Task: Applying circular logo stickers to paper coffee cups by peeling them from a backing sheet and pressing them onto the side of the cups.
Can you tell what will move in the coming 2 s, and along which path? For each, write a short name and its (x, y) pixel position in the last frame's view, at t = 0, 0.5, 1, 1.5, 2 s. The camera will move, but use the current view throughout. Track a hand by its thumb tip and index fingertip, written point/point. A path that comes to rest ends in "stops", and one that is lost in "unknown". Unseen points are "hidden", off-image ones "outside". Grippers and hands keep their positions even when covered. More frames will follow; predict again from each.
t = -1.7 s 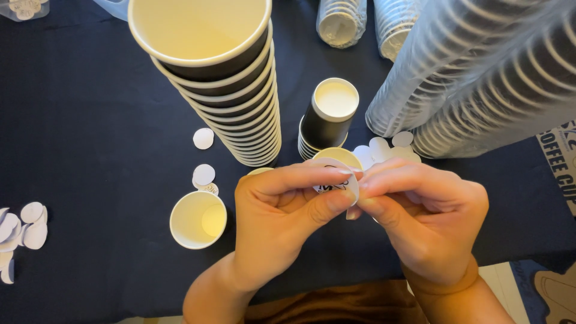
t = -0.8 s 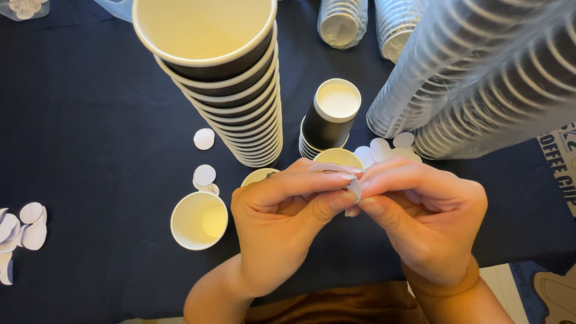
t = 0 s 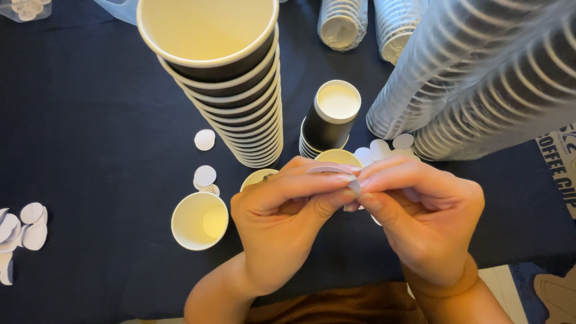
round white logo sticker with backing: (342, 175) (334, 183) (329, 170) (334, 167) (337, 168)
left hand: (351, 194)/(346, 186) (343, 198)/(332, 192) (337, 192)/(325, 185) (343, 191)/(333, 183) (346, 191)/(337, 185)
right hand: (365, 196)/(364, 191) (363, 199)/(355, 194) (358, 195)/(351, 190) (358, 193)/(356, 190) (359, 195)/(358, 190)

